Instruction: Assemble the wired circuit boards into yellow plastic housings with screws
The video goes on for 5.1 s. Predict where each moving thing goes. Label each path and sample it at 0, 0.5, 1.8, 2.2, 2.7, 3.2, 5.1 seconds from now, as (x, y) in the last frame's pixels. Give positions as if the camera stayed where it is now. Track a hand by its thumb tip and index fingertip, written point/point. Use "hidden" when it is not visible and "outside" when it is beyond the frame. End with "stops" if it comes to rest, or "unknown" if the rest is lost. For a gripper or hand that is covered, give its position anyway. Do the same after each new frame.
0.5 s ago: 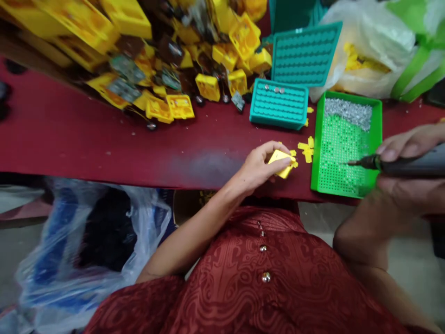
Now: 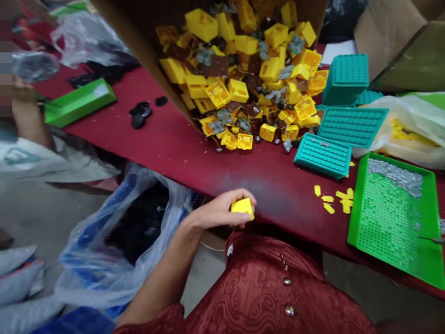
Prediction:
yellow plastic housing: (245, 141) (245, 141) (256, 180) (277, 185) (285, 205) (286, 193) (261, 172)
wired circuit board: hidden hidden (281, 184) (299, 196) (304, 209) (307, 187) (276, 171)
left hand: (256, 219)/(255, 207) (213, 191)/(213, 200) (255, 190)/(263, 180) (274, 186)/(279, 180) (287, 218)/(284, 192) (277, 187)/(285, 191) (267, 174)/(261, 165)

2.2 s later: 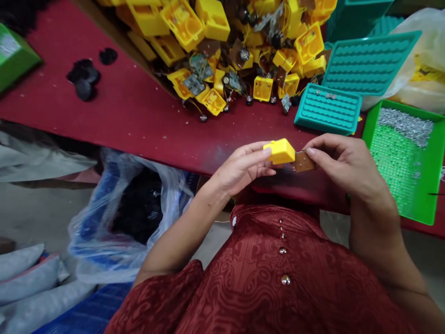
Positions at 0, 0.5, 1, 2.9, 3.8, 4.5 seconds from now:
yellow plastic housing: (280, 151) (290, 173) (290, 159) (258, 139) (291, 166) (281, 157)
wired circuit board: (304, 161) (309, 175) (314, 150) (276, 136) (304, 161) (287, 141)
left hand: (277, 152)/(280, 146) (292, 185)/(286, 158) (279, 154)/(287, 158) (265, 141)/(257, 132) (287, 157)/(297, 162) (269, 131)/(286, 144)
right hand: (305, 151)/(301, 155) (314, 165)/(307, 167) (327, 137)/(324, 132) (290, 127)/(288, 121) (322, 161)/(313, 155) (306, 158)/(299, 146)

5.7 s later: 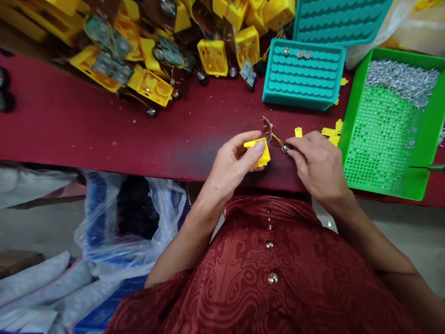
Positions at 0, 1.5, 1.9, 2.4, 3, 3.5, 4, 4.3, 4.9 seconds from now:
yellow plastic housing: (258, 152) (267, 154) (268, 156) (268, 154) (268, 156) (261, 154) (266, 168) (259, 170) (225, 161)
wired circuit board: (267, 127) (271, 133) (270, 132) (272, 133) (274, 135) (272, 133) (286, 146) (285, 146) (229, 181)
left hand: (272, 142)/(265, 137) (275, 151)/(269, 138) (274, 148)/(271, 140) (275, 148)/(271, 137) (273, 148)/(274, 139) (283, 156)/(269, 139) (293, 178)/(276, 154) (287, 187)/(268, 158) (221, 175)/(233, 144)
right hand: (291, 147)/(285, 147) (275, 159)/(276, 163) (276, 158)/(272, 160) (278, 158)/(272, 155) (276, 159)/(274, 166) (299, 153)/(290, 146) (297, 148)/(289, 147) (285, 154)/(288, 151) (240, 180)/(233, 184)

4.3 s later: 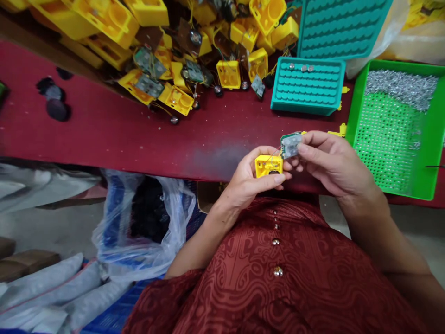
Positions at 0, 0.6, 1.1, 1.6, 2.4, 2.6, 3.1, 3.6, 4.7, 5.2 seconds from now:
yellow plastic housing: (268, 167) (239, 159) (247, 162) (254, 161) (258, 162) (260, 161) (264, 158) (268, 160) (285, 151) (305, 161)
gray electric screwdriver: (421, 173) (421, 173) (421, 173) (421, 173) (421, 173) (421, 173) (421, 173) (421, 173) (421, 173) outside
wired circuit board: (291, 145) (242, 176) (245, 187) (252, 181) (260, 162) (261, 162) (266, 163) (270, 161) (285, 151) (305, 161)
left hand: (294, 180)/(276, 157) (235, 171)/(245, 145) (256, 162)/(256, 147) (260, 162)/(258, 145) (268, 173)/(261, 144) (271, 168)/(263, 143) (276, 172)/(271, 140) (271, 166)/(272, 141) (292, 152)/(287, 132) (318, 161)/(307, 144)
right hand: (292, 150)/(294, 150) (251, 175)/(246, 178) (256, 188)/(253, 197) (262, 182)/(256, 188) (267, 160)/(268, 161) (268, 160)/(268, 163) (272, 157)/(268, 159) (272, 155)/(269, 156) unknown

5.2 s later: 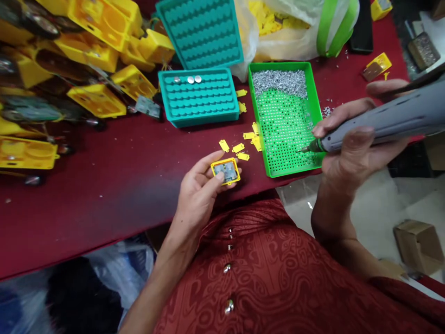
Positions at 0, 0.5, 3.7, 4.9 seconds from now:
yellow plastic housing: (226, 172) (228, 168) hidden (170, 168)
gray electric screwdriver: hidden (383, 114) hidden (355, 149)
right hand: (350, 129)/(362, 92) (273, 150)/(290, 109) unknown

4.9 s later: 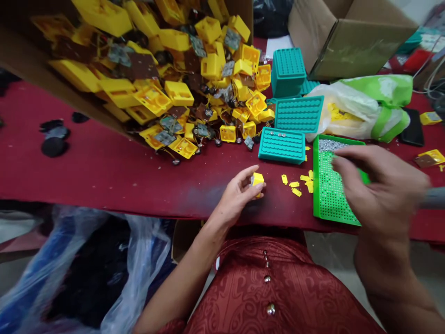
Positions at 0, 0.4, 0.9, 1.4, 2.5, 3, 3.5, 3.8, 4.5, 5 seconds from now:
yellow plastic housing: (258, 182) (246, 182) (241, 180) (247, 177) (251, 178) (254, 180) (237, 180) (239, 179) (246, 175) (256, 176)
pair of silver button batteries: (282, 135) (281, 134) (281, 134) (252, 172) (252, 177) hidden hidden hidden hidden hidden
silver button battery: (271, 133) (271, 133) (271, 133) (271, 133) (271, 133) (271, 133) (271, 130) (271, 129) (251, 170) hidden
left hand: (270, 183)/(260, 168) (248, 175)/(250, 169) (247, 177)/(245, 169) (251, 181)/(246, 167) (255, 183)/(252, 168) (254, 179)/(254, 171) (239, 176)/(238, 170) (240, 175)/(240, 169) (245, 177)/(243, 165) (259, 183)/(254, 167)
right hand: (318, 150)/(311, 150) (285, 134)/(282, 137) (281, 133)/(280, 134) (253, 170)/(252, 172) (255, 177)/(252, 175) (278, 152)/(278, 152) (274, 132)/(271, 135) (276, 132)/(275, 136) (253, 168)/(251, 168) (260, 175)/(263, 175)

